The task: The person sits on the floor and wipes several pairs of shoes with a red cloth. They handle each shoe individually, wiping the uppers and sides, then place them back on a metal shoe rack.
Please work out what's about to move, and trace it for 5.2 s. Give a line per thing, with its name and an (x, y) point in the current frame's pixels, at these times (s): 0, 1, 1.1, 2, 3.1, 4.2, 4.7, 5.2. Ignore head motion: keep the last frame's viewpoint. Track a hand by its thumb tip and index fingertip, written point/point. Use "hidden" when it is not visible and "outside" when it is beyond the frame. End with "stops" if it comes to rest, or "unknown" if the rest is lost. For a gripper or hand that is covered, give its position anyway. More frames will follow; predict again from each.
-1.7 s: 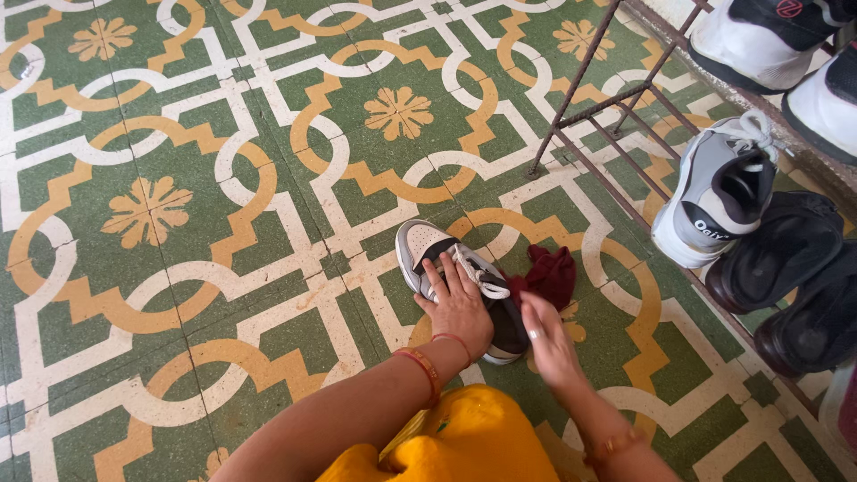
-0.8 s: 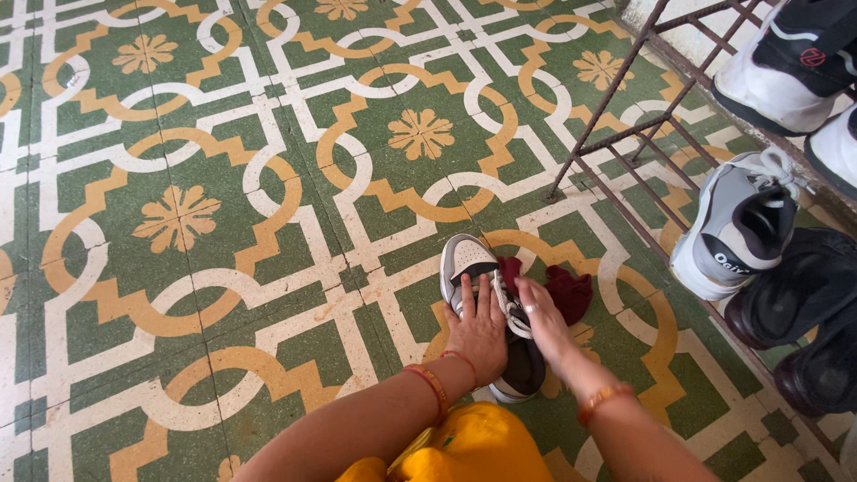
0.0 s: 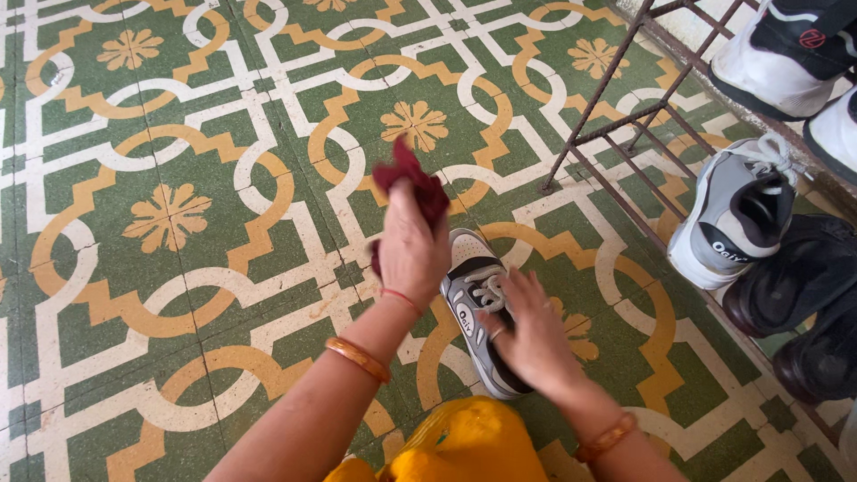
grey and white sneaker: (485, 311) (486, 302) (485, 304) (539, 294) (549, 291) (558, 289) (568, 290) outside
dark red cloth: (412, 194) (443, 247) (427, 254) (486, 303) (493, 317) (555, 354) (562, 377) outside
left hand: (447, 220)/(423, 194) (463, 236)/(477, 219) (450, 246)/(448, 220) (517, 330)/(514, 292) (509, 279)/(543, 293) (514, 358)/(541, 319) (568, 341)/(566, 313) outside
right hand: (477, 309)/(497, 265) (471, 353)/(485, 290) (471, 353)/(487, 287) (550, 301)/(558, 280) (564, 316)/(579, 284) (545, 363)/(571, 327) (594, 368)/(613, 349) outside

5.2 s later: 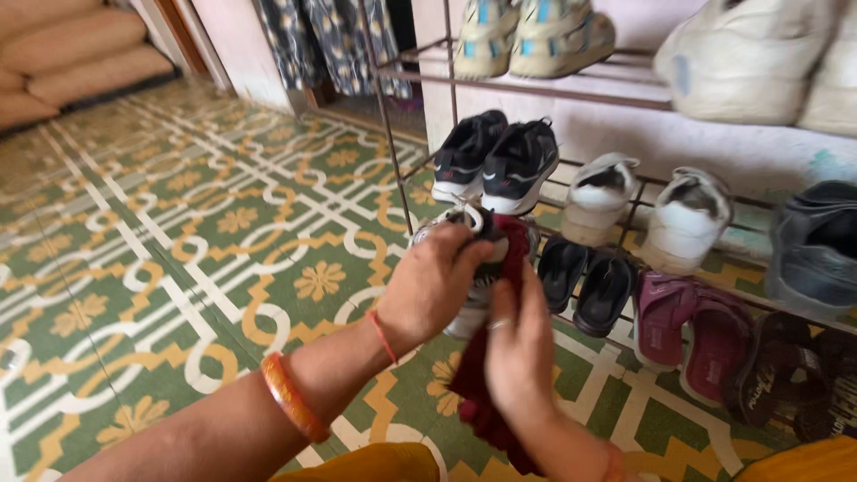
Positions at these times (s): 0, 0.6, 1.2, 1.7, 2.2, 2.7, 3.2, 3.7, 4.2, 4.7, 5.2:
grey and white sneaker: (471, 274) (484, 280) (462, 320) (466, 371) (481, 367) (482, 367) (478, 355) (490, 371) (501, 363) (502, 361) (488, 333)
dark red cloth: (489, 348) (518, 304) (517, 349) (549, 384) (565, 376) (578, 378) (564, 375) (541, 402) (552, 423) (586, 383) (566, 400)
left hand: (489, 258)/(490, 257) (494, 219)/(478, 233) (522, 254)/(503, 266) (546, 280)/(524, 294) (553, 281)/(538, 286) (542, 279)/(530, 280) (533, 264)/(518, 274) (538, 265)/(530, 285) (539, 261)/(538, 288) (535, 252)/(531, 291) (507, 216)/(509, 254)
right hand: (508, 290)/(514, 272) (528, 294)/(532, 261) (474, 340)/(502, 319) (487, 367)/(551, 246) (548, 338)/(531, 279) (575, 341)/(544, 288) (539, 337)/(519, 284) (516, 374)/(496, 283) (543, 391)/(513, 276) (566, 322)/(550, 288) (553, 335)/(533, 273)

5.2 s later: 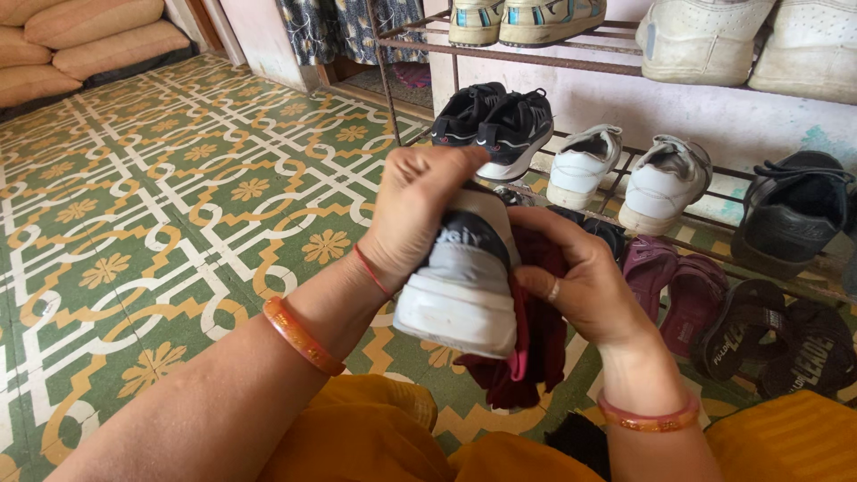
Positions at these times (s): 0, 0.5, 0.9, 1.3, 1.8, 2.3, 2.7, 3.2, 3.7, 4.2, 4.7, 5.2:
grey and white sneaker: (462, 268) (474, 274) (483, 267) (481, 262) (484, 269) (483, 271) (500, 277) (538, 347) (529, 286) (511, 266) (502, 272) (493, 265)
dark red cloth: (533, 328) (538, 321) (534, 314) (517, 316) (520, 336) (519, 359) (536, 364) (555, 350) (569, 340) (582, 351) (574, 390) (573, 396)
left hand: (480, 157)/(481, 193) (492, 163)/(496, 198) (494, 155)/(489, 202) (476, 159)/(478, 186) (482, 165)/(485, 196) (490, 164)/(492, 187) (535, 185)/(525, 223) (638, 289)/(541, 299) (564, 307)/(562, 285) (524, 297)/(550, 293) (527, 310)/(555, 306) (522, 311)/(544, 317)
right hand: (521, 268)/(508, 216) (510, 260)/(532, 216) (587, 242)/(541, 198) (525, 221)/(544, 198) (542, 222)/(531, 197) (518, 224)/(525, 201) (538, 230)/(519, 218) (544, 280)/(534, 267) (601, 241)/(633, 228) (644, 210)/(638, 207) (600, 219)/(596, 209) (576, 222)/(556, 235)

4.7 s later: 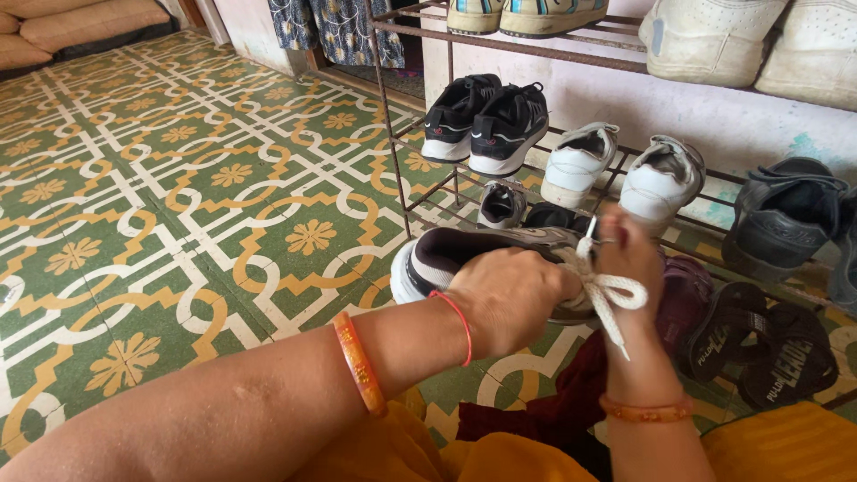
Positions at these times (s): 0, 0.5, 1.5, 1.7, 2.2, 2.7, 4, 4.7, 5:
grey and white sneaker: (502, 268) (492, 261) (449, 234) (450, 289) (463, 290) (445, 238) (440, 199) stops
dark red cloth: (569, 388) (572, 394) (533, 355) (487, 380) (544, 427) stops
black sneaker with white sole: (458, 115) (458, 115) (458, 115) (458, 115) (458, 115) (458, 115) (459, 118) (339, 328) (343, 337)
black sneaker with white sole: (508, 127) (508, 127) (508, 127) (508, 127) (508, 127) (508, 127) (506, 123) (374, 309) (390, 329)
left hand: (527, 307)/(555, 304) (522, 308)/(544, 315) (455, 227)/(452, 210) (469, 263)/(464, 251) (456, 331)/(462, 273) (429, 267)/(422, 251) (432, 152)/(439, 128) (345, 370)/(336, 351) (348, 387)/(343, 373)
right hand: (601, 217)/(596, 207) (576, 219)/(554, 231) (534, 253)/(517, 246) (487, 266)/(473, 277) (479, 271)/(467, 290) (454, 258)/(445, 252) (479, 175)/(492, 145) (393, 370)/(378, 362) (442, 381)/(430, 356)

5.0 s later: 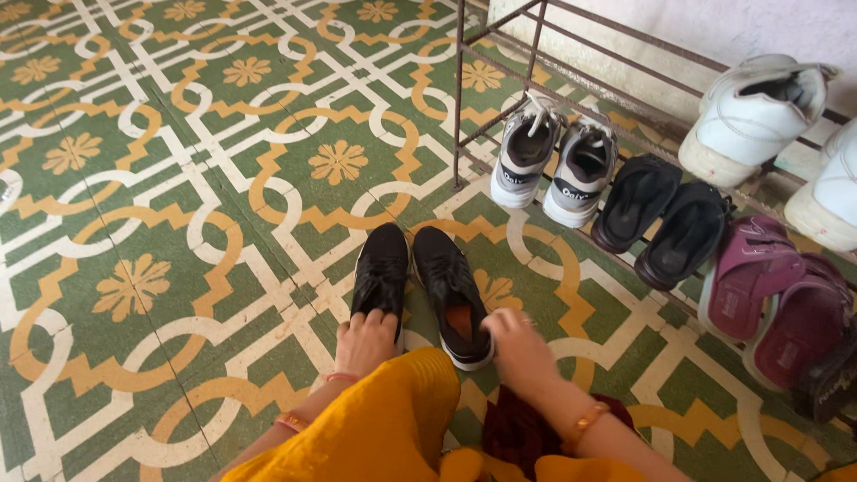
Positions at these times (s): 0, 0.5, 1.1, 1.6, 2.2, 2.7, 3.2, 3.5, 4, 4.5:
dark red cloth: (529, 428) (527, 419) (374, 293) (406, 283) (449, 270) (472, 261) (469, 245) (470, 280) (489, 261) (483, 260)
black sneaker with white sole: (450, 295) (447, 294) (437, 283) (480, 312) (499, 303) (500, 298) (500, 298) (500, 296) (520, 289) (519, 292)
left hand: (392, 346)/(387, 330) (438, 329)/(431, 300) (377, 269)/(348, 262) (415, 282)/(399, 258) (469, 266)/(479, 252) (478, 264)/(491, 251) (465, 255)/(475, 242) (464, 284)/(463, 264) (487, 261)/(485, 243) (478, 255)/(474, 237)
right hand: (498, 355)/(488, 327) (543, 406)/(538, 388) (425, 319)/(437, 261) (481, 354)/(493, 289) (502, 335)/(496, 290) (499, 338)/(499, 287) (490, 323)/(500, 280) (491, 313)/(501, 279) (516, 278)/(526, 265) (516, 278)/(527, 265)

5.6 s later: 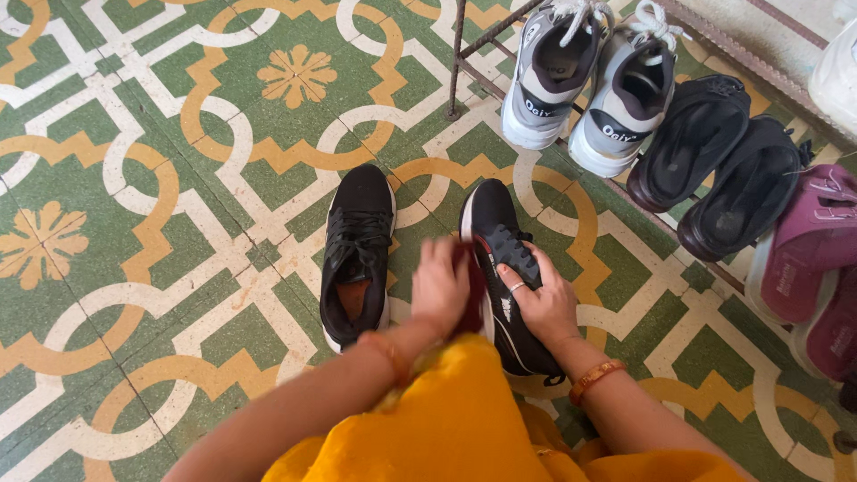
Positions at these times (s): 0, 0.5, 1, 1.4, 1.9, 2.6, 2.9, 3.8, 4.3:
dark red cloth: (469, 281) (475, 334) (582, 288) (514, 276) (507, 278) (514, 266) (507, 268) (502, 227) (504, 278)
black sneaker with white sole: (509, 278) (497, 276) (469, 268) (470, 266) (471, 268) (473, 267) (472, 273) (463, 227) (467, 226)
left hand: (464, 251)/(461, 241) (483, 340)/(471, 310) (509, 269)/(491, 222) (494, 290)/(488, 248) (484, 289)/(480, 250) (485, 289)/(480, 251) (486, 289)/(479, 252) (487, 224)/(469, 187) (480, 239)/(477, 197)
right hand: (503, 269)/(521, 246) (486, 272)/(511, 244) (609, 264)/(615, 249) (513, 273)/(522, 253) (511, 297)/(515, 273) (517, 275)/(525, 256) (506, 279)/(521, 256) (503, 225)/(503, 205) (477, 310)/(504, 279)

